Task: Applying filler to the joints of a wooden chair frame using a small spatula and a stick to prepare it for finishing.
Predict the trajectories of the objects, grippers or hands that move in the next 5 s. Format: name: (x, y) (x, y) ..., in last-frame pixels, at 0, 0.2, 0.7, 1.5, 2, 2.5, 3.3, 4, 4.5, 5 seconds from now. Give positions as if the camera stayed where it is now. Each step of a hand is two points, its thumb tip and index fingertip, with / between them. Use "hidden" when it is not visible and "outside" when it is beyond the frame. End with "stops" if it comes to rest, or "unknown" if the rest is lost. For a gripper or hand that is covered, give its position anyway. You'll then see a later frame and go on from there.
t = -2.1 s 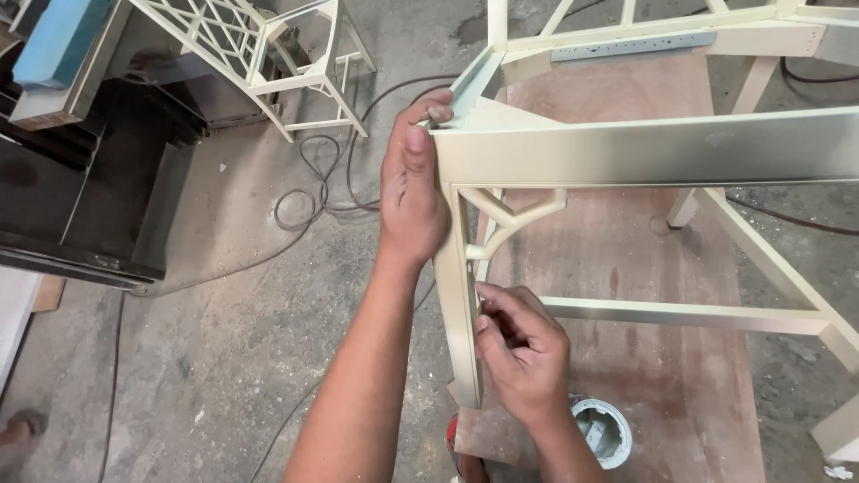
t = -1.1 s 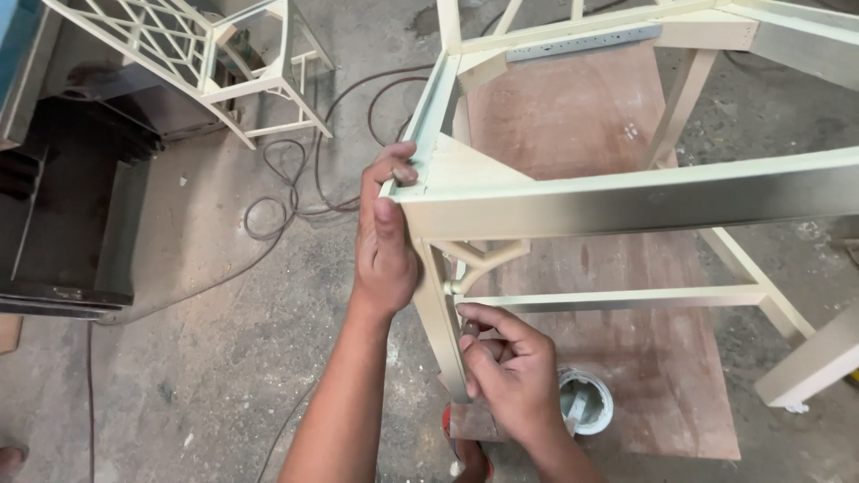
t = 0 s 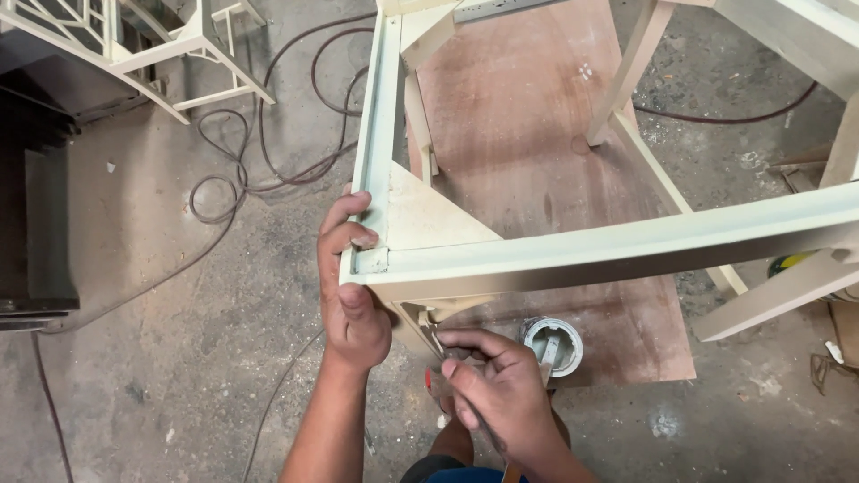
cream wooden chair frame: (604, 174) (605, 175) (599, 176) (594, 179) (571, 184) (552, 190) (549, 190) (550, 191) (551, 185) (545, 179)
small metal spatula: (454, 357) (446, 362) (447, 370) (457, 372) (444, 382) (453, 384) stops
left hand: (346, 290)/(374, 241) (350, 299)/(376, 249) (361, 319)/(387, 268) (375, 333)/(397, 283) (373, 339)/(397, 287) (371, 344)/(398, 291) (374, 352)/(401, 300) (370, 345)/(397, 295) (366, 339)/(394, 291) (366, 339)/(394, 289)
right hand: (442, 362)/(433, 340) (435, 364)/(427, 347) (426, 375)/(421, 359) (446, 374)/(441, 364) (436, 394)/(435, 361) (441, 390)/(436, 372) (446, 386)/(445, 374) (439, 383)/(442, 392) (440, 394)/(439, 390) (450, 392)/(440, 385)

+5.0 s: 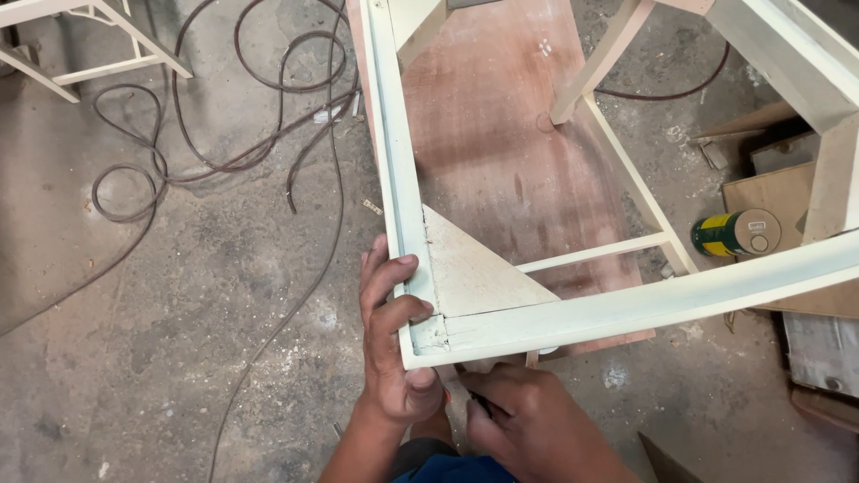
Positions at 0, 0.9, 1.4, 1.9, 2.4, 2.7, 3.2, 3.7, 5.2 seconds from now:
cream wooden chair frame: (604, 181) (619, 61) (628, 31) (613, 26) (624, 30) (606, 15) outside outside (683, 30)
small metal spatula: (479, 400) hidden hidden hidden (470, 215) (445, 200) (401, 172) (412, 168) (712, 372)
left hand: (415, 377)/(424, 308) (395, 263)/(408, 206) (397, 187)/(407, 143) (384, 137)/(399, 99) (376, 100)/(397, 68) (365, 50)/(388, 26) outside outside (354, 114)/(366, 50)
right hand: (476, 405)/(464, 398) (499, 288)/(494, 278) (472, 273)/(458, 258) (460, 255)/(446, 238) (485, 225)/(473, 210) (448, 182)/(436, 170) (412, 168)/(412, 159) (419, 142)/(415, 150) (686, 358)/(680, 366)

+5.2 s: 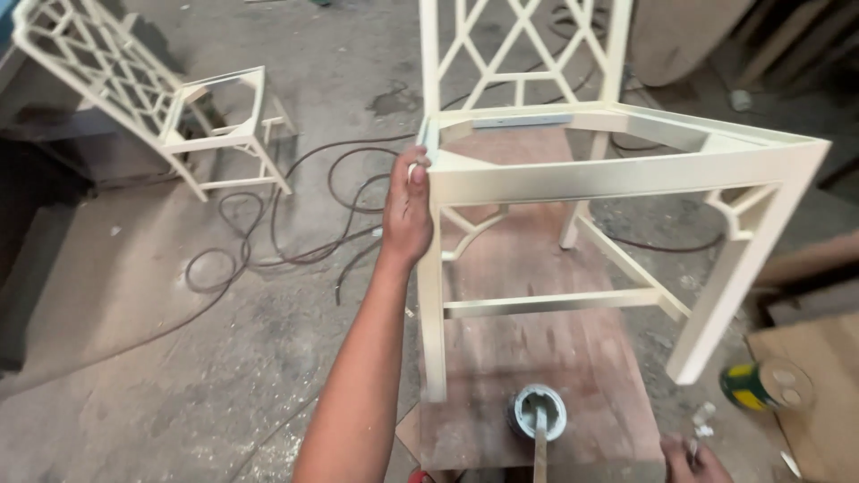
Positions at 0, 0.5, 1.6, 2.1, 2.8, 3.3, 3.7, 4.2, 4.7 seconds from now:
cream wooden chair frame: (570, 154) (567, 264) (604, 223) stops
small metal spatula: (693, 453) (658, 455) hidden (588, 437) (587, 436) (585, 435) (580, 434) (566, 421) (563, 428)
long flat mixing stick: (541, 449) (541, 449) (541, 449) (510, 449) (508, 458) (539, 459) (505, 452) outside outside
left hand: (416, 171)/(425, 152) (427, 410)/(437, 373) outside/(541, 436) (546, 453)/(546, 442) (543, 440)/(538, 432) (562, 447)/(555, 435) (532, 439)/(530, 433) outside outside
right hand: (667, 436)/(665, 448) (728, 395)/(690, 390) (612, 469)/(616, 459) (588, 435)/(588, 443) (595, 442)/(578, 425) (592, 444)/(577, 424) (590, 439)/(579, 423) (569, 425)/(556, 417) (567, 428)/(550, 422)

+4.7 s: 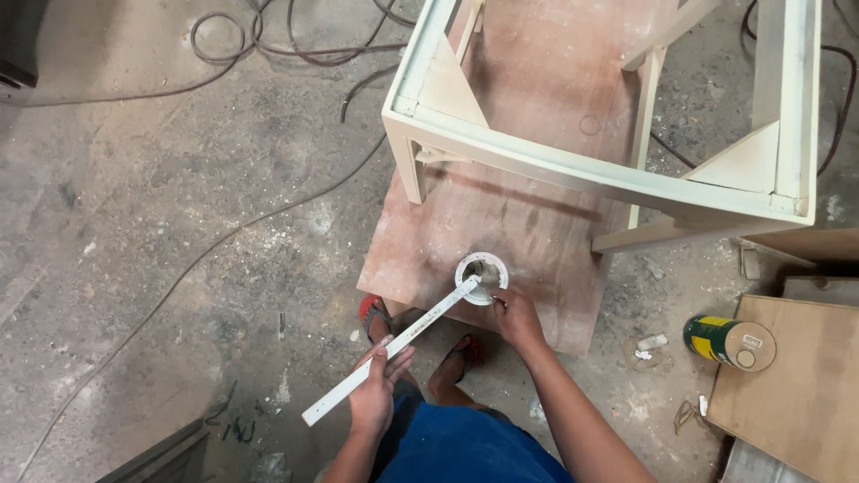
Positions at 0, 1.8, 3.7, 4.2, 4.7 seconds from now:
cream wooden chair frame: (604, 74) outside outside outside outside
small metal spatula: (495, 301) hidden hidden hidden (533, 267)
long flat mixing stick: (392, 350) (427, 223) stops
right hand: (499, 302)/(486, 292) (615, 211)/(616, 205) unknown

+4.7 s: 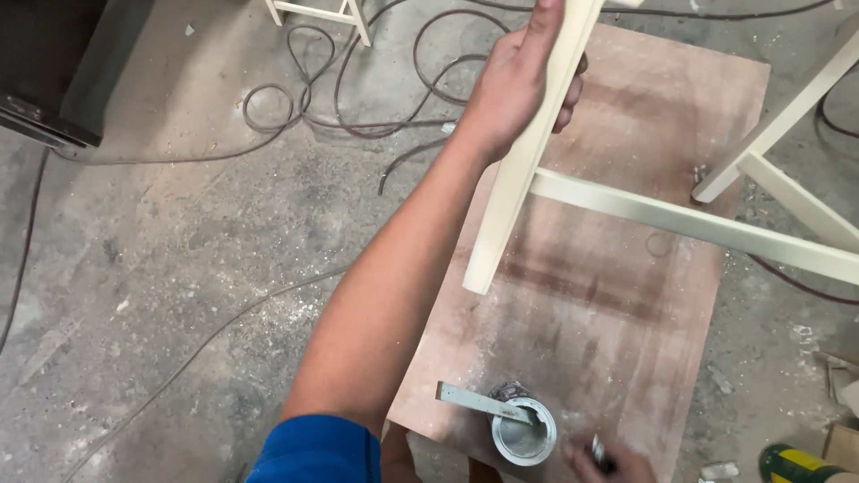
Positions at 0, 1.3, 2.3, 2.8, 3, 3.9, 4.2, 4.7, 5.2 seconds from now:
cream wooden chair frame: (698, 121) (636, 125) (666, 107) (677, 87) (677, 95) (698, 99) (717, 95) (709, 96) (693, 92)
small metal spatula: (600, 453) (517, 338) (545, 263) (566, 229) (550, 232) (558, 258) (564, 265) (538, 176) (534, 207)
left hand: outside/(572, 77) (551, 61)/(546, 86) outside/(559, 27) outside/(568, 40) outside/(570, 40) outside/(584, 24) outside/(587, 24) outside/(590, 37) outside/(591, 39)
right hand: (569, 429)/(574, 427) (501, 321)/(512, 294) (543, 272)/(542, 261) (565, 241)/(563, 228) (556, 251)/(550, 235) (555, 269)/(554, 252) (562, 273)/(561, 256) (533, 202)/(539, 174) (527, 198)/(531, 168)

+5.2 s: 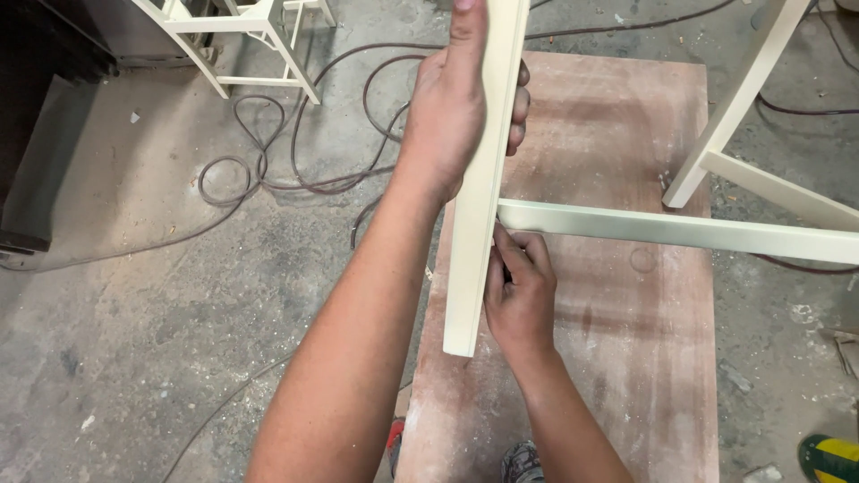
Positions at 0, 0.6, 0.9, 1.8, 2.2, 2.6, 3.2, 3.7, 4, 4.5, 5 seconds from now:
cream wooden chair frame: (658, 131) (654, 124) (651, 120) (710, 109) (727, 109) (724, 104) (714, 107) (704, 106) (701, 106) (703, 103) (803, 88)
small metal spatula: (505, 262) (507, 260) (504, 260) (604, 288) (563, 212) (563, 210) (553, 218) (532, 211) (532, 215) (528, 219) (667, 306)
left hand: outside/(525, 85) outside/(523, 82) outside/(519, 78) outside/(523, 49) outside/(525, 35) outside/(530, 35) outside/(527, 36) outside/(531, 34) outside/(535, 35) outside/(534, 35) outside/(536, 23)
right hand: (495, 252)/(493, 221) (499, 250)/(492, 215) (498, 248)/(491, 215) (601, 306)/(598, 280) (576, 248)/(561, 209) (575, 248)/(561, 205) (567, 257)/(552, 214) (548, 251)/(529, 209) (550, 258)/(531, 214) (548, 262)/(528, 218) (666, 322)/(659, 297)

